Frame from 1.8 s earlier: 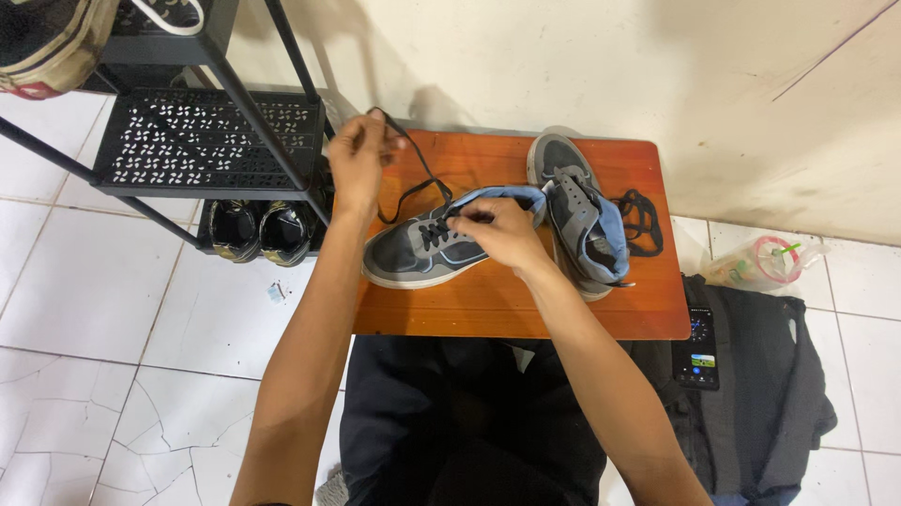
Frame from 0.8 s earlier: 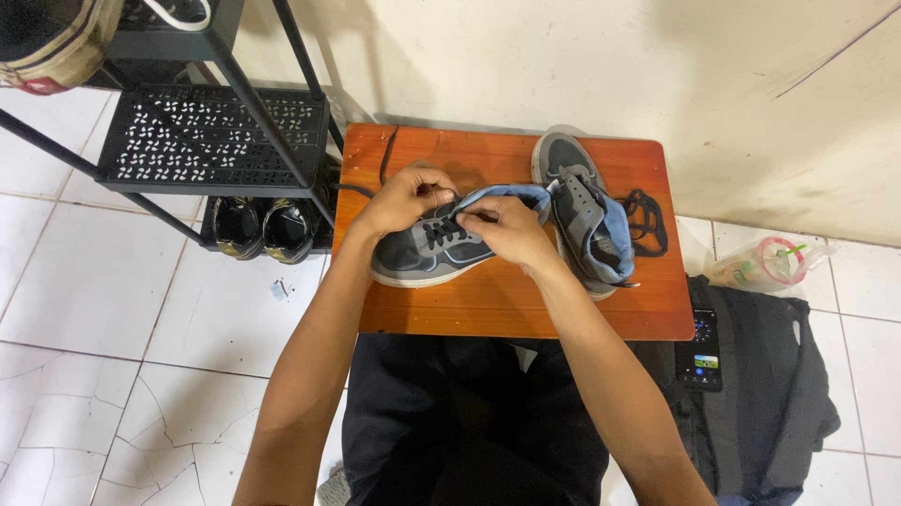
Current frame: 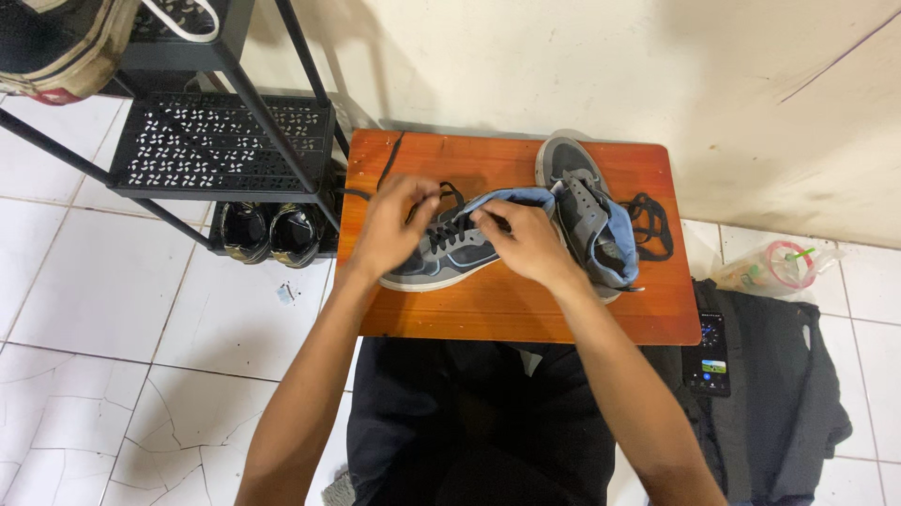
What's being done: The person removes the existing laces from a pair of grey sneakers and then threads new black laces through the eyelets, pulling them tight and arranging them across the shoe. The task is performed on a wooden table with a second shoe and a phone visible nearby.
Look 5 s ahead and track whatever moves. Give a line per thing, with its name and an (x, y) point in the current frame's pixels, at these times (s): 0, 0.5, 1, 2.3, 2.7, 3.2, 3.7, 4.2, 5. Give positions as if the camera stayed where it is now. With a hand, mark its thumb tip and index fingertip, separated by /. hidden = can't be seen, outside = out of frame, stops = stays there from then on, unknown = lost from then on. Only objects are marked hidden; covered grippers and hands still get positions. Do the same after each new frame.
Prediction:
black shoelace: (449, 211) (449, 212) (442, 204) (459, 213) (459, 194) (453, 205) (469, 230) (471, 258) (472, 264)
left hand: (438, 204)/(435, 187) (435, 288)/(420, 214) (483, 276)/(408, 223) (455, 242)/(433, 202) (426, 220)/(430, 176) (419, 248)/(419, 214) (414, 256)/(425, 220) (434, 215)/(450, 191) (441, 233)/(447, 214)
right hand: (477, 219)/(475, 213) (478, 249)/(477, 217) (489, 224)/(465, 175) (479, 231)/(487, 181) (469, 247)/(485, 201) (484, 248)/(489, 234) (485, 293)/(495, 282) (486, 341)/(478, 322) (489, 282)/(494, 280)

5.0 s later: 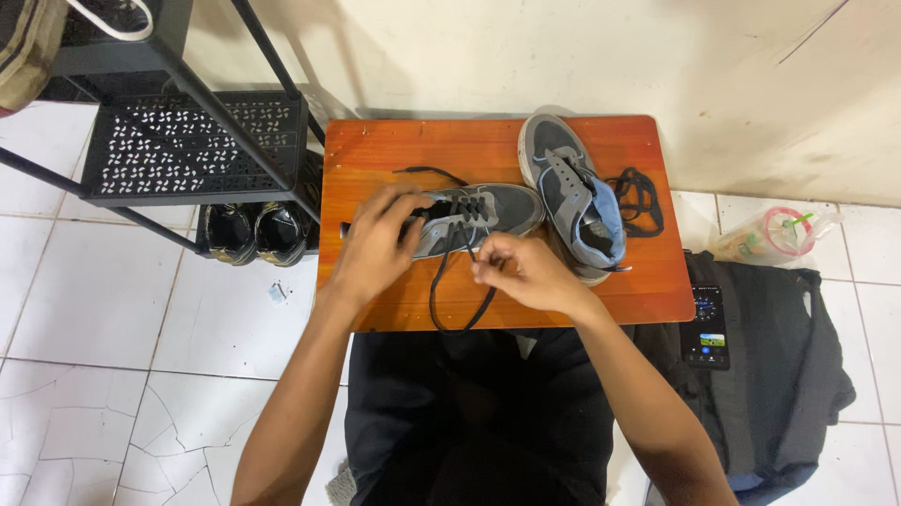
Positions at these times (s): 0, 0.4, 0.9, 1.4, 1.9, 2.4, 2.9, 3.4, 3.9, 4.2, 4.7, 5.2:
black shoelace: (459, 253) (466, 248) (464, 257) (471, 252) (468, 259) (463, 254) (461, 260) (470, 236) (479, 234) (474, 249) (463, 249) (462, 248)
left hand: (424, 223)/(428, 203) (459, 246)/(465, 230) (460, 244)/(460, 219) (459, 241)/(433, 221) (467, 252)/(453, 171) (454, 213)/(429, 155) (442, 183)/(413, 143) (435, 182)/(435, 167) (429, 185)/(434, 172) (420, 183)/(423, 177) (431, 200)/(427, 180) (437, 197)/(438, 179)
right hand: (478, 270)/(484, 267) (479, 265)/(478, 248) (484, 301)/(481, 269) (495, 264)/(484, 244) (493, 272)/(485, 256) (478, 255)/(481, 237) (462, 293)/(464, 275) (633, 303)/(606, 300) (739, 203)/(722, 205) (483, 226)/(468, 217) (462, 204)/(448, 209) (458, 206)/(452, 200)

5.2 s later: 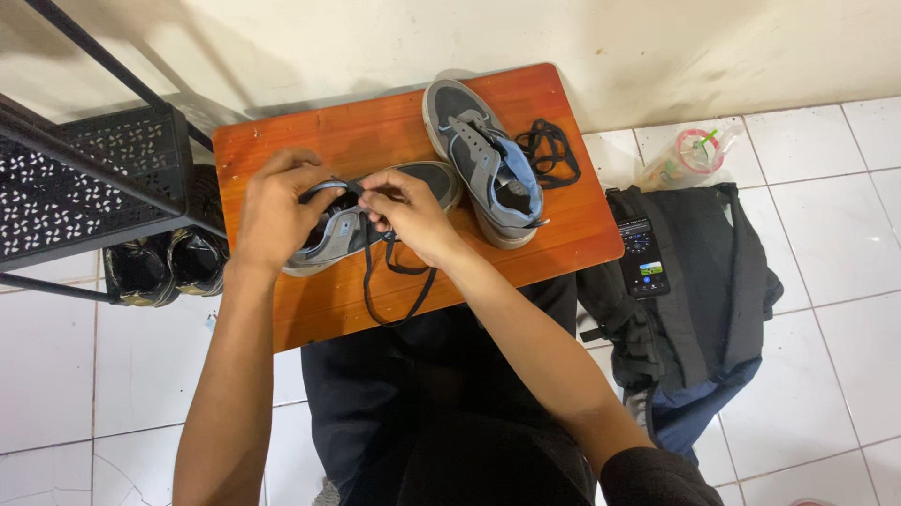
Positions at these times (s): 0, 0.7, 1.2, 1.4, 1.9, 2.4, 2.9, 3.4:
right hand: (366, 196)/(359, 190) (356, 187)/(347, 199) (348, 203)/(347, 197) (348, 204)/(350, 202) (345, 203)/(349, 203) (345, 205)/(349, 205) (347, 205)/(350, 205) (351, 205)/(356, 209)

